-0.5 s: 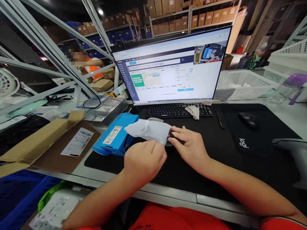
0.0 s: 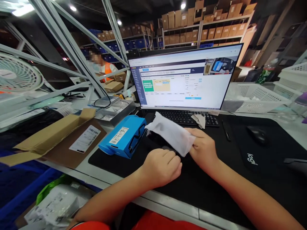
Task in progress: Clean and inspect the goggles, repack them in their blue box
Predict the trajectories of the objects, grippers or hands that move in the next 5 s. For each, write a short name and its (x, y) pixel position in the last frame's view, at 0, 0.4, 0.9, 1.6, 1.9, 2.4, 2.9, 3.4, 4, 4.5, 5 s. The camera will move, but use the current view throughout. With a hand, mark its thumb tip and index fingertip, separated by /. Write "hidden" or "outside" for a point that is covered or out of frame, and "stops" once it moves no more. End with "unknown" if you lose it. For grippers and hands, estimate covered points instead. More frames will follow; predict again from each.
white protective sleeve: (171, 134) (212, 106) (210, 108) (192, 122) (180, 130) (176, 139) (173, 134) (171, 138) (177, 133) (169, 145) (178, 139)
grey drawstring pouch: (163, 127) (166, 128) (164, 129) (160, 132) (157, 136) (157, 126) (157, 120) (156, 120) (161, 121) (163, 125) (151, 129)
left hand: (179, 160)/(174, 166) (164, 123)/(163, 124) unknown
right hand: (187, 137)/(177, 137) (216, 114)/(220, 110) (219, 118)/(218, 114) (198, 126)/(198, 118) (189, 136)/(193, 134) (185, 144)/(179, 146) (181, 141)/(177, 143) (181, 142)/(174, 144) (181, 139)/(180, 136) (179, 148)/(172, 154) (180, 144)/(175, 147)

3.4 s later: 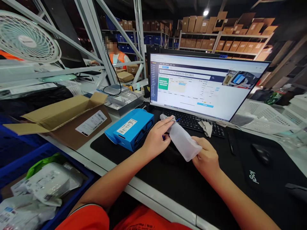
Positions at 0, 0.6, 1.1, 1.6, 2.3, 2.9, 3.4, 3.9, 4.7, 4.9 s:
white protective sleeve: (182, 140) (189, 136) (180, 147) (190, 142) hidden hidden hidden hidden hidden hidden
grey drawstring pouch: (166, 119) (171, 121) (174, 125) (167, 127) (169, 147) (170, 147) (171, 144) (175, 147) (182, 144) (184, 148)
left hand: (165, 134)/(176, 122) (163, 131)/(172, 120) (161, 135)/(176, 124) (172, 143)/(193, 130) (183, 171)/(204, 167) (183, 177)/(176, 163) (178, 170)/(176, 177) (169, 172)/(162, 178) (165, 146)/(166, 150) (172, 152)/(172, 156)
right hand: (192, 146)/(185, 147) (192, 143)/(191, 140) (191, 151)/(183, 156) (190, 147)/(185, 149) (189, 150)/(189, 159) (186, 152)/(180, 153) (187, 147)/(183, 150) (197, 153)/(197, 151) (215, 124)/(217, 125) (208, 131)/(204, 124)

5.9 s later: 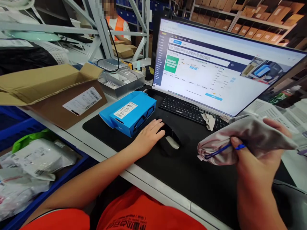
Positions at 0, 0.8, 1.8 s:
grey drawstring pouch: (174, 147) (160, 147) (174, 146)
black goggles case: (169, 139) (164, 146) (175, 152)
left hand: (158, 135)/(163, 133) (172, 167)/(175, 165) (165, 160)/(165, 142)

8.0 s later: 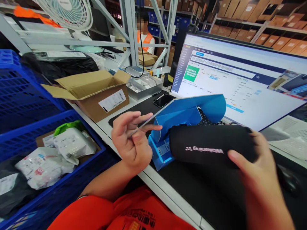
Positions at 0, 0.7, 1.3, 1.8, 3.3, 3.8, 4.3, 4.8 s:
blue goggles box: (175, 125) (177, 130) (180, 136) (172, 149) (184, 124) (182, 116) (178, 113) (180, 115)
black goggles case: (211, 146) (170, 137) hidden hidden hidden hidden hidden hidden
grey barcode scanner: hidden hidden hidden hidden outside outside (248, 189) (214, 173)
left hand: (138, 133)/(129, 116) (151, 124)/(147, 107) (152, 141)/(152, 126) (151, 159)/(153, 146) (172, 118)/(170, 116) (165, 116)/(176, 122) (164, 115)/(171, 117) (164, 116)/(173, 118)
right hand: (227, 147)/(239, 129) (189, 141)/(191, 149) (205, 142)/(206, 122) unknown

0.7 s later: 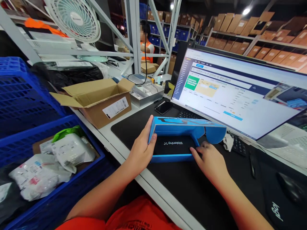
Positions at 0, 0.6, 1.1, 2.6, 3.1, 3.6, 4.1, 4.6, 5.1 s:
blue goggles box: (180, 137) (184, 144) (174, 157) (186, 132) (185, 124) (180, 121) (182, 122) (188, 133) (196, 150)
grey barcode scanner: hidden hidden hidden outside outside (253, 200) (218, 182) outside outside
left hand: (156, 132)/(151, 115) (157, 149)/(155, 133) (154, 167)/(156, 153) (175, 125)/(172, 123) (168, 124)/(178, 130) (166, 122)/(173, 124) (167, 123)/(175, 125) (172, 132)/(174, 130) (179, 142)/(178, 128)
right hand: (192, 149)/(194, 156) (209, 150)/(208, 130) unknown

